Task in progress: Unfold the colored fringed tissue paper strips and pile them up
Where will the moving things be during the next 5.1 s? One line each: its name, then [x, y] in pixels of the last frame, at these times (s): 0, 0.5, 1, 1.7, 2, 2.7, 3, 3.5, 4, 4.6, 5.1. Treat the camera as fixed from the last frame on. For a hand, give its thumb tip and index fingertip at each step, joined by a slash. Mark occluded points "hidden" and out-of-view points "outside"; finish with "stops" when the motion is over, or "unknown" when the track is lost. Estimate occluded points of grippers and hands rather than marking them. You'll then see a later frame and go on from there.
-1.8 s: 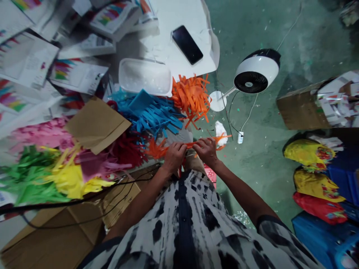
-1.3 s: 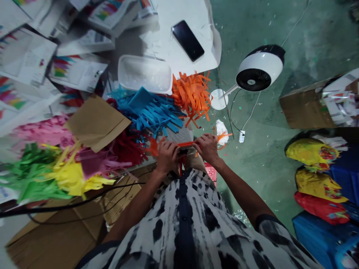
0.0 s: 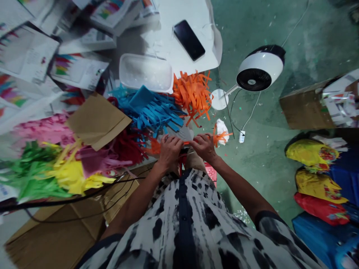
orange fringed tissue paper strip: [187, 143] [187, 142] [187, 142] [187, 144] [186, 150] [193, 146] [193, 140] [167, 120] [140, 103] [141, 119] [127, 93]
left hand: [183, 145]/[184, 145] [182, 143]/[180, 144] [183, 142]/[184, 142] [183, 147]/[187, 143] [185, 154]/[187, 148] [192, 147]/[192, 150] [191, 148]/[190, 148] [166, 109]/[164, 104] [143, 102]/[148, 106] [142, 104]/[141, 108] [130, 81]/[135, 87]
right hand: [194, 144]/[189, 143] [193, 141]/[194, 142] [193, 140]/[194, 140] [191, 144]/[187, 144] [189, 153]/[186, 151] [198, 145]/[194, 147] [199, 135]/[198, 137] [169, 115]/[168, 102] [137, 93]/[144, 101] [153, 80]/[155, 82] [134, 67]/[138, 72]

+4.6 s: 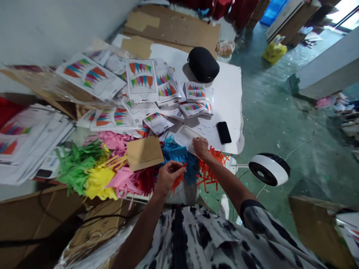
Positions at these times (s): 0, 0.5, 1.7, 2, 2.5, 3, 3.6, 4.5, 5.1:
orange fringed tissue paper strip: [179, 176] [186, 165] [196, 207] [199, 209] [208, 201] [225, 168] [213, 164] hidden hidden
orange fringed tissue paper strip: hidden hidden hidden hidden hidden hidden hidden [215, 162] [227, 161]
left hand: [187, 169]/[182, 166] [192, 163]/[191, 162] [191, 205]/[192, 204] [193, 208]/[194, 203] [204, 208]/[199, 213] [214, 163]/[211, 154] [206, 181]/[210, 180] [207, 159]/[209, 158] [207, 159]/[208, 159]
right hand: [193, 143]/[193, 143] [197, 156]/[196, 155] [196, 216]/[198, 205] [199, 217]/[200, 205] [213, 207]/[212, 196] [238, 189]/[236, 181] [215, 163]/[215, 157] [219, 160]/[216, 163] [234, 157]/[232, 158]

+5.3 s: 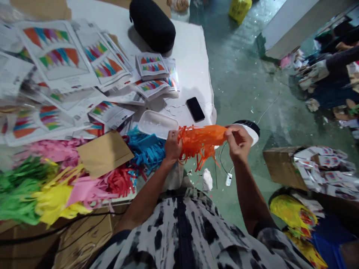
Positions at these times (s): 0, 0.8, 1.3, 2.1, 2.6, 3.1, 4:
orange fringed tissue paper strip: [211, 134] [212, 148] [189, 183] [183, 205] [171, 178] [174, 180] [174, 181]
left hand: [180, 138]/[182, 131] [168, 159]/[174, 154] [187, 187]/[182, 184] [174, 223]/[179, 213] [144, 180]/[152, 171] [166, 197]/[173, 187] [166, 194]/[171, 191]
right hand: [227, 130]/[226, 132] [225, 152]/[220, 149] [196, 193]/[195, 191] [187, 201]/[194, 202] [181, 191]/[178, 191] [179, 191]/[176, 190] [179, 200]/[177, 187]

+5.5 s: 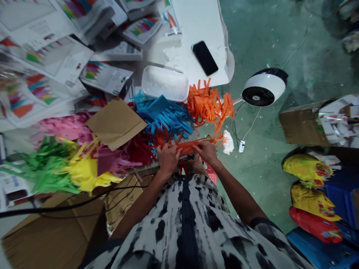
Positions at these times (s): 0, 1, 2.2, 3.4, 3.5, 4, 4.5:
left hand: [181, 149]/[177, 150] [180, 146]/[177, 146] [171, 160]/[175, 156] [181, 155]/[183, 153] [179, 154]/[180, 153] [179, 149]/[177, 150] [179, 147]/[177, 148]
right hand: [193, 146]/[197, 150] [194, 142]/[195, 143] [199, 153]/[194, 151] [195, 150]/[194, 150] [196, 150]/[195, 150] [196, 146]/[198, 148] [195, 145]/[197, 147]

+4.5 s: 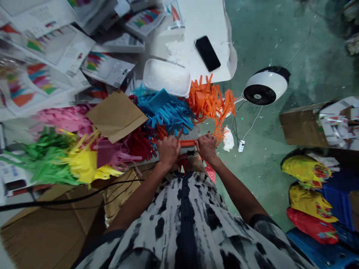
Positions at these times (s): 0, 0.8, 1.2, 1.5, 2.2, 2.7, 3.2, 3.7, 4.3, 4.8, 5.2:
left hand: [179, 142]/[177, 143] [185, 152]/[191, 146] [181, 151]/[187, 149] [168, 148]/[172, 147] [183, 147]/[182, 147] [181, 144]/[177, 145] [181, 144]/[178, 143] [174, 150]/[180, 149] [186, 148]/[187, 147] [187, 146]/[186, 146] [188, 145]/[185, 145]
right hand: [195, 141]/[198, 143] [197, 151]/[190, 144] [196, 148]/[193, 144] [195, 147]/[191, 144] [195, 145]/[195, 146] [197, 143]/[198, 146] [197, 143]/[199, 145] [200, 151]/[194, 147] [194, 147]/[193, 148] [193, 144]/[194, 145] [192, 144]/[192, 144]

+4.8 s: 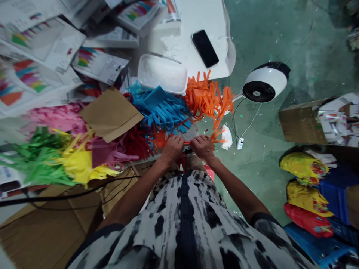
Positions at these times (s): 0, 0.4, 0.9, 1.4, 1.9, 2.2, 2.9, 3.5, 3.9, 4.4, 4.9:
orange fringed tissue paper strip: [187, 143] [186, 142] [187, 143] [187, 144] [187, 143] [187, 143] [182, 156] [198, 157] [200, 161] [195, 150] [186, 112]
left hand: [185, 144]/[184, 144] [186, 144]/[183, 144] [183, 145]/[181, 144] [182, 143]/[179, 144] [180, 144]/[185, 143] [176, 148]/[184, 144] [179, 159]/[180, 161] [198, 169]/[197, 162] [202, 169]/[199, 155] [200, 155]/[195, 145] [190, 116]/[185, 120]
right hand: [191, 143]/[191, 144] [190, 143]/[190, 143] [193, 142]/[194, 143] [193, 142]/[195, 143] [195, 144]/[190, 142] [198, 147]/[192, 145] [186, 157]/[183, 156] [207, 156]/[197, 149] [202, 164]/[199, 152] [195, 145]/[191, 139] [187, 107]/[185, 110]

